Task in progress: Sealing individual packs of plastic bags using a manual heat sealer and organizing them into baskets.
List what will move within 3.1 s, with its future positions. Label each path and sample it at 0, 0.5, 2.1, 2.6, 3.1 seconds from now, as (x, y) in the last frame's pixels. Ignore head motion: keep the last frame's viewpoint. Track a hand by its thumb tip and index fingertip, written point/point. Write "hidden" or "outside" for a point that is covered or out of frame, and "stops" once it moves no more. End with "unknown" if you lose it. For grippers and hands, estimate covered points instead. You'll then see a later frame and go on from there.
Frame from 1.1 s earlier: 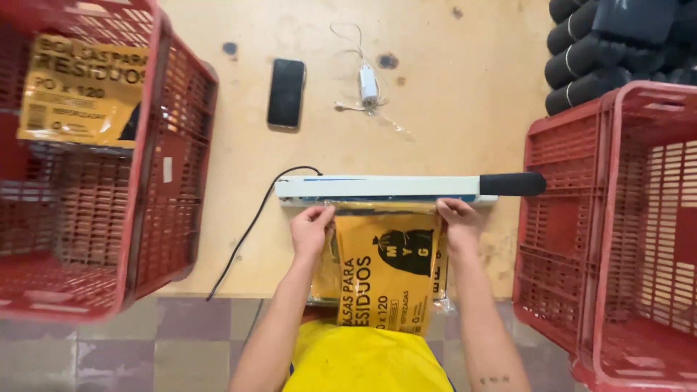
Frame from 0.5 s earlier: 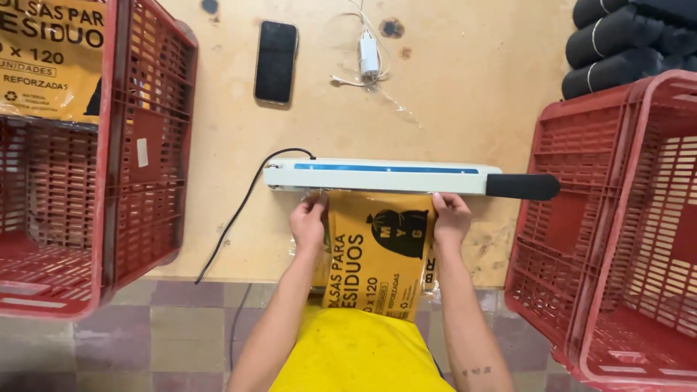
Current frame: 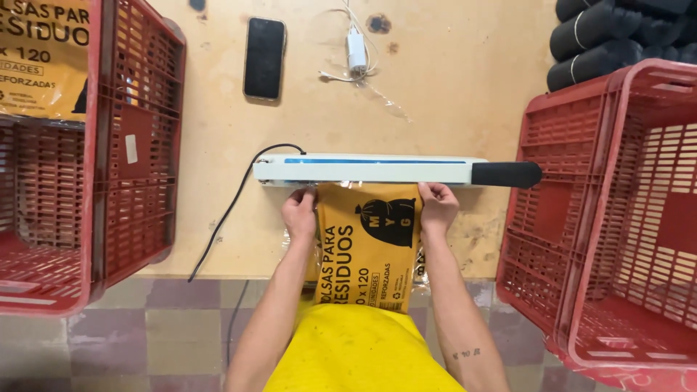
white heat sealer lever with black handle: (397, 172) (397, 172) (399, 161) (390, 165) (380, 168)
left hand: (317, 190)/(318, 193) (310, 187)/(315, 189) (313, 201)/(318, 201) (318, 202)/(322, 205) (332, 211)/(325, 208)
right hand: (421, 184)/(423, 186) (425, 183)/(426, 185) (475, 143)/(472, 151) unknown

